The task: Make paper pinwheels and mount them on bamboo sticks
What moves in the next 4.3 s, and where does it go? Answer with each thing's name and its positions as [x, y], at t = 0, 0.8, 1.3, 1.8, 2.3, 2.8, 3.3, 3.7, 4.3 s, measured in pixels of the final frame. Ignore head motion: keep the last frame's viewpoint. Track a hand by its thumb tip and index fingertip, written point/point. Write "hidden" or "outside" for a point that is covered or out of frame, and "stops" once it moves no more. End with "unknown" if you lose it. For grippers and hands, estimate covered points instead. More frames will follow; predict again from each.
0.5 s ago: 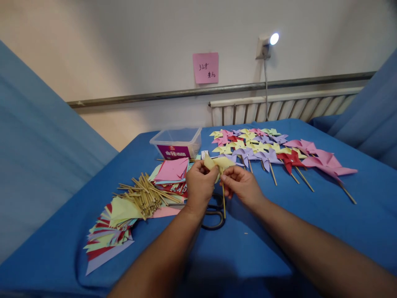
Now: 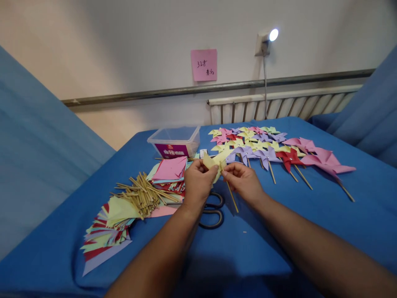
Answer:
bamboo stick: [230, 190] [221, 190] stops

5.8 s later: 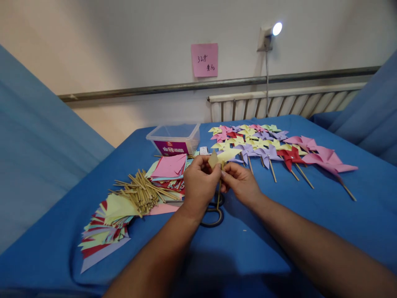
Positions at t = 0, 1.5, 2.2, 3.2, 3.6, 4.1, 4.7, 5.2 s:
yellow paper pinwheel: [220, 159] [218, 158] [214, 158] [225, 168] [225, 166] [225, 166] [224, 166] [221, 164]
bamboo stick: [220, 188] [223, 184] [224, 181] [244, 192] [235, 194] [232, 193] [231, 194] [229, 191]
left hand: [221, 165]/[216, 163] [224, 166]/[216, 161] [221, 161]/[214, 156] [232, 171]/[226, 164] [229, 168]/[222, 161] [228, 167]/[221, 160] [227, 166]/[221, 159] [224, 165]/[218, 159]
right hand: [218, 171]/[222, 178] [220, 171]/[221, 176] [225, 167]/[227, 170] [227, 165]/[229, 168] [226, 166]/[226, 164] [225, 167]/[225, 162] [224, 169]/[223, 163] [222, 168]/[222, 165]

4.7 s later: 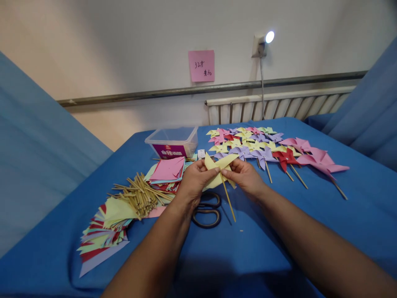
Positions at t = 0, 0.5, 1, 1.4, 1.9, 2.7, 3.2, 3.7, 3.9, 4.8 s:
yellow paper pinwheel: [220, 169] [218, 167] [205, 159] [206, 156] [215, 149] [209, 162] [215, 166] stops
bamboo stick: [228, 195] [226, 193] [217, 177] [218, 176] [221, 175] [215, 186] [218, 194] [216, 193] stops
left hand: [223, 169]/[217, 162] [221, 167]/[214, 162] [208, 159]/[200, 156] [205, 157]/[203, 157] [195, 153]/[194, 152] [211, 160]/[210, 157] [216, 165]/[217, 161] [216, 165]/[215, 162] [216, 165]/[215, 163] [213, 165]/[212, 161]
right hand: [220, 172]/[219, 166] [218, 171]/[219, 167] [211, 177]/[220, 179] [213, 173]/[220, 176] [219, 170]/[220, 176] [213, 177]/[216, 174] [216, 170]/[220, 173] [217, 170]/[221, 169] [217, 169]/[221, 171] [221, 167]/[224, 167]

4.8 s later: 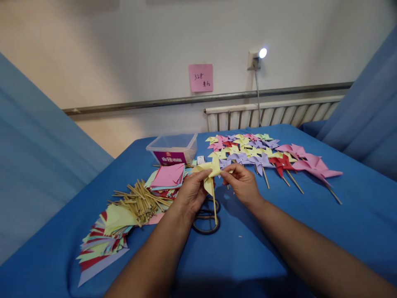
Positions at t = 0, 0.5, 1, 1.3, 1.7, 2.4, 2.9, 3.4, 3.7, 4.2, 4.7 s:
yellow paper pinwheel: [212, 172] [212, 172] [212, 173] [217, 177] [220, 180] stops
bamboo stick: [214, 199] [210, 199] [209, 199] [209, 204] [211, 206] [209, 209] [209, 207] [208, 204] [209, 204] stops
left hand: [213, 171]/[212, 167] [212, 171]/[212, 170] [213, 170]/[210, 170] [218, 174]/[217, 172] [222, 177]/[222, 173] [224, 182]/[224, 177] [225, 181]/[224, 177] [222, 177]/[219, 177] [222, 177]/[218, 178] [222, 177]/[218, 179] [226, 178]/[220, 181]
right hand: [221, 173]/[224, 173] [221, 173]/[226, 175] [227, 167]/[226, 174] [226, 169]/[225, 170] [225, 170]/[223, 170] [230, 166]/[230, 172] [229, 164]/[227, 171] [231, 167]/[222, 163] [223, 174]/[216, 170] [223, 172]/[219, 168] [222, 172]/[222, 174]

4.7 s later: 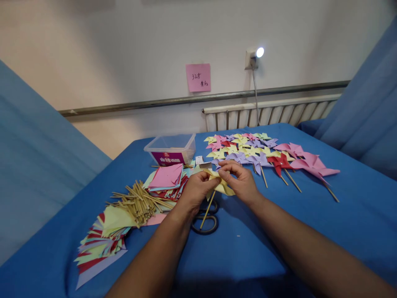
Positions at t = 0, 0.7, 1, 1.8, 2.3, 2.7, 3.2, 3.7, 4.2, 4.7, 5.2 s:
yellow paper pinwheel: [220, 181] [221, 182] [221, 182] [223, 184] [221, 182] [218, 176] [219, 171] stops
bamboo stick: [210, 205] [210, 206] [211, 206] [213, 207] [211, 207] [213, 202] [225, 200] [230, 199] [236, 197] [235, 198] [234, 200]
left hand: [224, 178]/[218, 181] [226, 179]/[220, 181] [226, 180]/[222, 180] [227, 183]/[224, 181] [224, 180]/[221, 180] [221, 176]/[217, 177] [218, 172]/[222, 172] [218, 172]/[221, 171] [218, 171]/[223, 171] [219, 172]/[221, 172] [221, 174]/[219, 175]
right hand: [220, 172]/[220, 174] [219, 174]/[218, 176] [219, 173]/[219, 176] [219, 171]/[219, 175] [223, 167]/[223, 168] [218, 176]/[218, 172] [223, 168]/[221, 167] stops

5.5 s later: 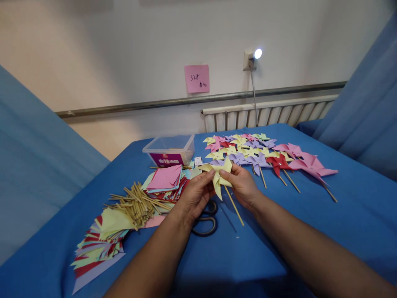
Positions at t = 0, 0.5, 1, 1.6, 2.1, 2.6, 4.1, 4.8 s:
yellow paper pinwheel: [218, 174] [217, 176] [218, 178] [217, 178] [204, 170] [214, 174] [225, 178] [228, 178]
bamboo stick: [232, 200] [220, 203] [215, 208] [213, 207] [211, 193] [215, 200] [232, 199] [230, 196]
left hand: [216, 172]/[220, 173] [218, 175]/[218, 171] [219, 178]/[222, 173] [218, 177]/[220, 172] [207, 169]/[205, 168] [215, 173]/[215, 174] [214, 175]/[210, 171] [187, 168]/[184, 165]
right hand: [220, 172]/[220, 168] [227, 164]/[222, 168] [225, 165]/[222, 169] [230, 161]/[225, 169] [204, 194]/[210, 194] [209, 192]/[217, 198] [229, 189]/[233, 194] [196, 179]/[199, 191]

